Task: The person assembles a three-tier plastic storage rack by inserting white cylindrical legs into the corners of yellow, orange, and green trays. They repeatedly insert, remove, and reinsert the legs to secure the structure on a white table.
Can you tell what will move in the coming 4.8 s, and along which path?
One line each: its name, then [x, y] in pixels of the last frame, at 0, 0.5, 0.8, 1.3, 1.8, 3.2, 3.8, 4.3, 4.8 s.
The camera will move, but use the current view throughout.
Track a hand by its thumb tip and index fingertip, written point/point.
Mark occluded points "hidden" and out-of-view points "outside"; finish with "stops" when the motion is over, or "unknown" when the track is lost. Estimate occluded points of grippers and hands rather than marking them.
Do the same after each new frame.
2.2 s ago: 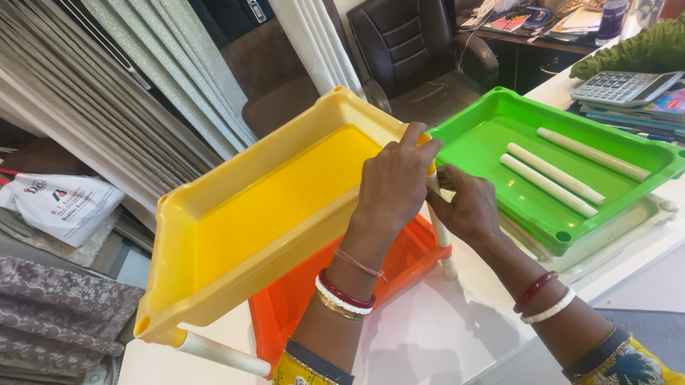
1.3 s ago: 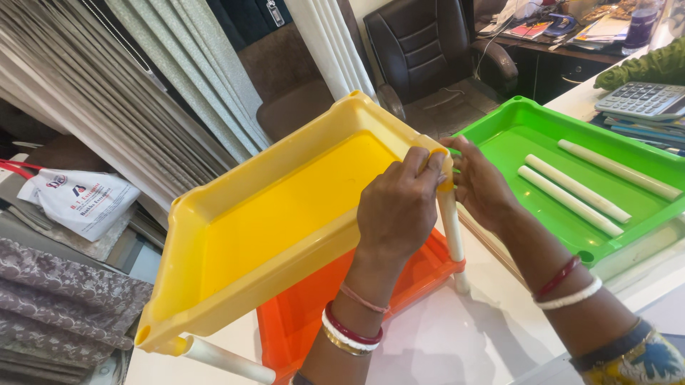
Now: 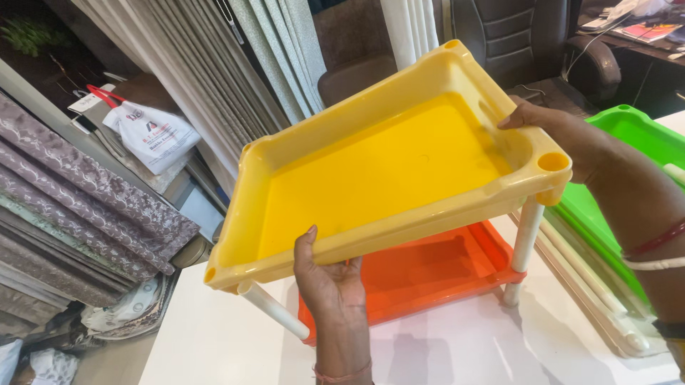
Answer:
yellow plastic tray: [380, 171] [359, 130] [366, 172] [392, 200] [420, 198] [633, 223] [654, 199] [653, 190] [653, 190]
white cylindrical leg: [527, 235] [527, 235] [527, 235] [527, 235] [527, 235] [527, 235] [527, 235] [527, 235] [498, 200]
left hand: [309, 228]/[310, 217] [236, 181]/[244, 159] [222, 187]/[230, 155] [238, 177]/[254, 150] [257, 170]/[208, 135] [574, 153]/[511, 153] [584, 191]/[554, 164] [579, 216]/[573, 199] [504, 194]/[500, 183]
right hand: [508, 119]/[489, 124] [522, 29]/[483, 36] outside/[513, 29] [429, 115]/[417, 16] [479, 94]/[447, 23] outside/[662, 105] [587, 197]/[562, 173] [578, 229]/[571, 199] [491, 223]/[493, 200]

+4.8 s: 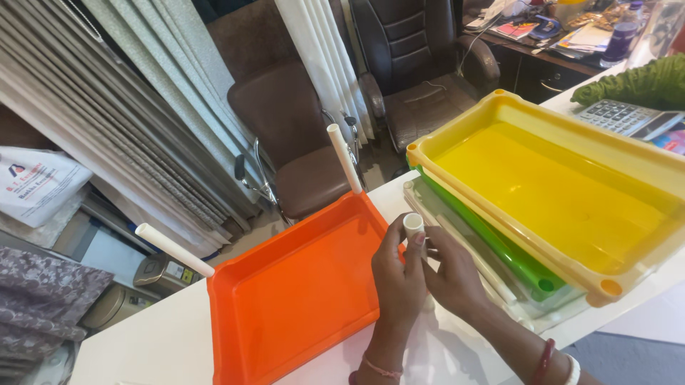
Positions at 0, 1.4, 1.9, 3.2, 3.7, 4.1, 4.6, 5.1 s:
white cylindrical leg: [415, 237] [418, 249] [418, 249] [424, 252] [424, 254] stops
left hand: [419, 233]/[416, 219] [441, 232]/[407, 233] [426, 245]/[417, 228] [427, 252]/[432, 232] [430, 258]/[434, 251] [431, 279]/[426, 267] stops
right hand: [415, 255]/[413, 231] [428, 271]/[427, 249] [423, 271]/[423, 257] [427, 283]/[431, 258] [428, 291]/[425, 268] [425, 295]/[431, 281] stops

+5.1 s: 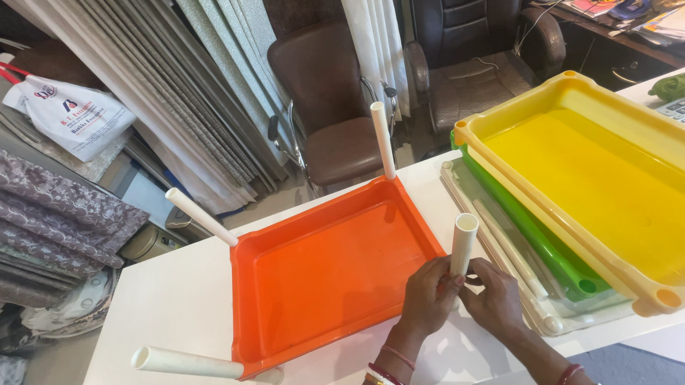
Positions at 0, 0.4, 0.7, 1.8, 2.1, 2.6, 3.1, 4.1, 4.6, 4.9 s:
white cylindrical leg: [462, 248] [466, 248] [467, 245] [467, 246] [467, 238] [475, 213] [548, 172] [531, 188] hidden hidden
white cylindrical leg: [188, 364] [188, 364] [188, 364] [188, 364] [188, 364] [188, 364] [188, 364] [188, 364] [188, 364] [163, 360]
left hand: [464, 275]/[461, 261] [462, 276]/[460, 256] [464, 276]/[459, 260] [477, 272]/[456, 259] [474, 263]/[461, 243] [479, 245]/[464, 215] [590, 191]/[569, 182] [545, 214]/[537, 191] [337, 330]/[324, 301] [270, 366]/[268, 355]
right hand: [455, 283]/[462, 271] [459, 285]/[452, 272] [459, 283]/[458, 265] [465, 280]/[461, 265] [466, 281]/[467, 249] [471, 268]/[486, 212] [589, 207]/[576, 176] [529, 221]/[518, 189] [339, 336]/[325, 293] [274, 353]/[271, 325]

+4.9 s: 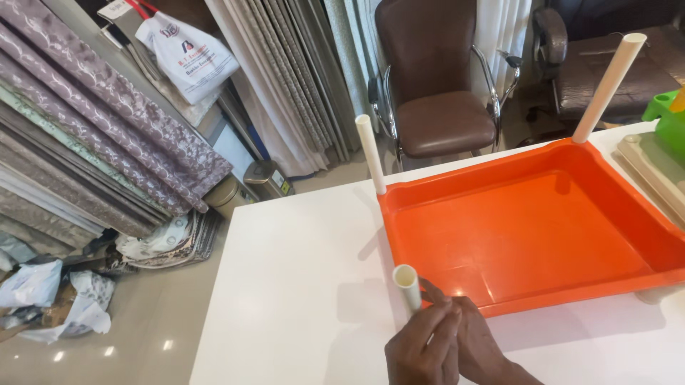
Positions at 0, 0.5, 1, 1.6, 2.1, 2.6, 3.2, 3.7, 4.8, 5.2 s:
white cylindrical leg: [409, 291] [414, 286] [411, 292] [408, 287] [437, 252] [567, 229] outside outside hidden hidden
left hand: [454, 325]/[453, 313] [427, 303]/[424, 291] [420, 313]/[422, 292] [431, 299]/[407, 290] [434, 289]/[423, 256] [586, 286]/[542, 233] outside outside [459, 282]/[436, 257] [408, 230]/[387, 212]
right hand: [431, 313]/[420, 284] [418, 324]/[421, 299] [420, 324]/[429, 298] [423, 326]/[424, 303] [434, 328]/[440, 278] [560, 291]/[563, 250] outside outside [436, 311]/[430, 271] [386, 275]/[380, 240]

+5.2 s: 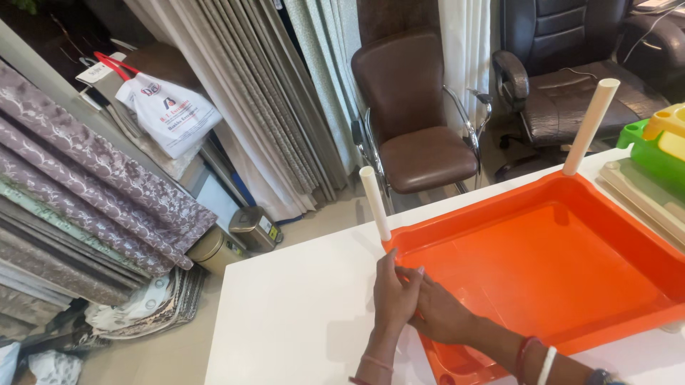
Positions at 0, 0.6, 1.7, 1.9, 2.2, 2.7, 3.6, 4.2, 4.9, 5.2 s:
white cylindrical leg: [376, 203] [371, 207] [359, 196] [359, 198] [358, 198] [366, 193] [437, 226] outside outside outside
left hand: [420, 269]/[395, 250] [385, 228]/[376, 216] [384, 216]/[369, 213] [383, 216]/[379, 214] [388, 214]/[375, 221] [389, 215]/[378, 208] [446, 258]/[441, 237] outside/[672, 214] outside [672, 203]/[623, 190]
right hand: [402, 321]/[391, 283] [388, 260]/[393, 238] [383, 239]/[380, 231] [381, 240]/[381, 229] [385, 245]/[384, 232] [389, 237]/[385, 231] [456, 272]/[454, 249] [679, 234]/[678, 205] outside outside

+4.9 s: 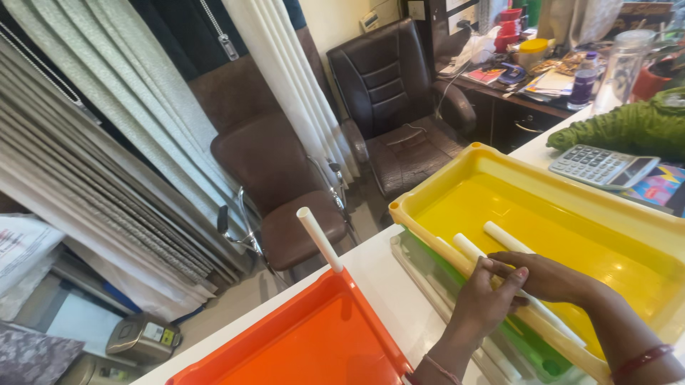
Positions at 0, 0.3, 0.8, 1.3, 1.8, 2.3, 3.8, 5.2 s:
white cylindrical leg: [514, 287] [529, 251] stops
white cylindrical leg: [320, 238] [320, 238] [329, 226] [328, 220] [330, 219] [330, 219] [383, 206] [510, 264]
left hand: [525, 269]/[511, 272] [408, 264]/[384, 254] [330, 225]/[323, 219] [341, 213]/[324, 226] [339, 220]/[329, 217] [347, 215]/[327, 215] [406, 223]/[374, 199] [540, 228]/[522, 242]
right hand: [493, 272]/[488, 265] [435, 288]/[433, 260] [347, 263]/[350, 249] [351, 260]/[351, 246] [355, 263]/[355, 242] [354, 262]/[353, 248] [422, 246]/[416, 209] [529, 285]/[525, 275]

